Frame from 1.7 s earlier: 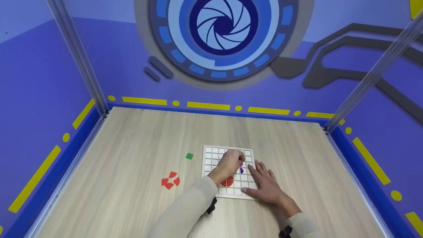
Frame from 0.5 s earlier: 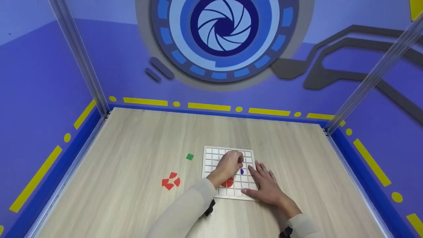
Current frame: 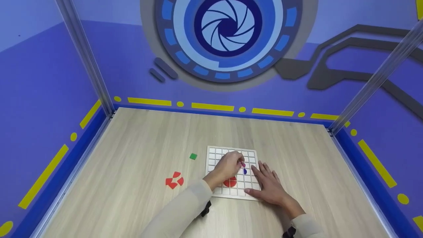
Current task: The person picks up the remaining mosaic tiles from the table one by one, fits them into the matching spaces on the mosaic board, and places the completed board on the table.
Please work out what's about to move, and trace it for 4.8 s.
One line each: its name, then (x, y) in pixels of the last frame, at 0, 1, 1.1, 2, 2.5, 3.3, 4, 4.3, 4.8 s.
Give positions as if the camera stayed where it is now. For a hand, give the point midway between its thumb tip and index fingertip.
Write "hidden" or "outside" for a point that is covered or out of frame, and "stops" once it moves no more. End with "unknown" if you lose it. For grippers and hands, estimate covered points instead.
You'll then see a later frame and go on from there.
left hand: (244, 165) (249, 169) (249, 170) (247, 167) (247, 166) (247, 166) (246, 164) (238, 158) (197, 155)

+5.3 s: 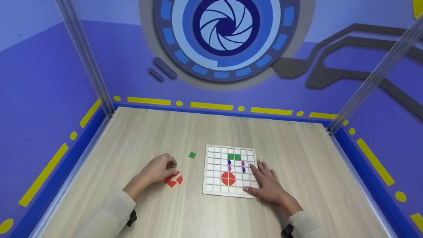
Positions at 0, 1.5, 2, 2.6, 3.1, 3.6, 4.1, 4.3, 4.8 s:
red quarter-circle tile: (176, 173) (227, 164) (239, 172) (239, 176) stops
left hand: (179, 171) (234, 167) (244, 173) (244, 176) (243, 176) (237, 174) (197, 167) (186, 175) (184, 180)

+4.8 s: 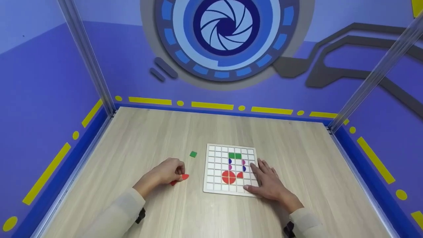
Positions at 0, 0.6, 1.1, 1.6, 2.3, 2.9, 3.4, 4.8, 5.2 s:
red quarter-circle tile: (184, 177) (193, 175) (222, 168) (241, 170) (247, 176) stops
left hand: (186, 179) (195, 174) (227, 169) (245, 172) (249, 175) (249, 174) (249, 176) (207, 164) (175, 172)

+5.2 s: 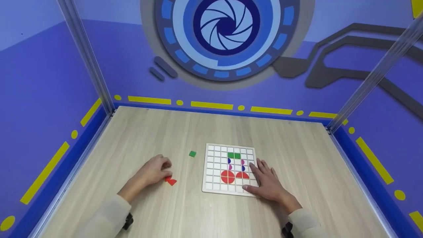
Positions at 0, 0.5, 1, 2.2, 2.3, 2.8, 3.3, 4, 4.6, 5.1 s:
red quarter-circle tile: (168, 178) (168, 178) (168, 178) (209, 167) (217, 168) (237, 173) (239, 179) (241, 181) hidden hidden
left hand: (175, 171) (170, 178) (169, 176) (212, 168) (221, 170) (242, 174) (241, 179) (242, 183) stops

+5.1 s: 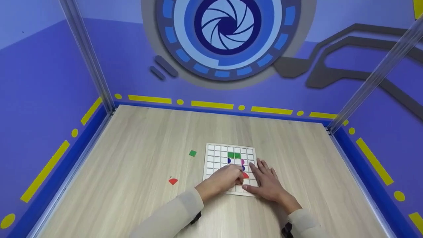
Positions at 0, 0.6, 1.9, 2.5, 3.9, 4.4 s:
red quarter-circle tile: (173, 181) hidden (174, 180) (178, 178) (246, 177) (246, 181)
left hand: (244, 184) (218, 171) (177, 183) (182, 179) (248, 176) (249, 179)

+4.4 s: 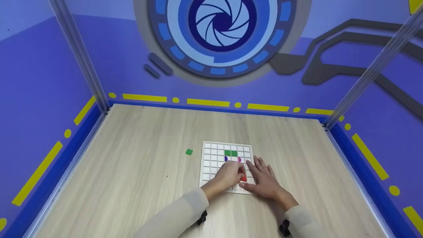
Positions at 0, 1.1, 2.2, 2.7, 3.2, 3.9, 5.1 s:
left hand: (246, 177) (245, 182) (245, 181) (244, 181) (235, 172) (228, 166) (192, 153)

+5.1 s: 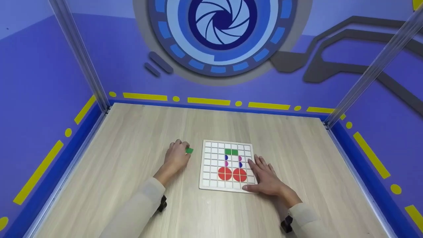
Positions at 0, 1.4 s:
green square tile: (189, 151) (228, 148)
left hand: (192, 152) (229, 148)

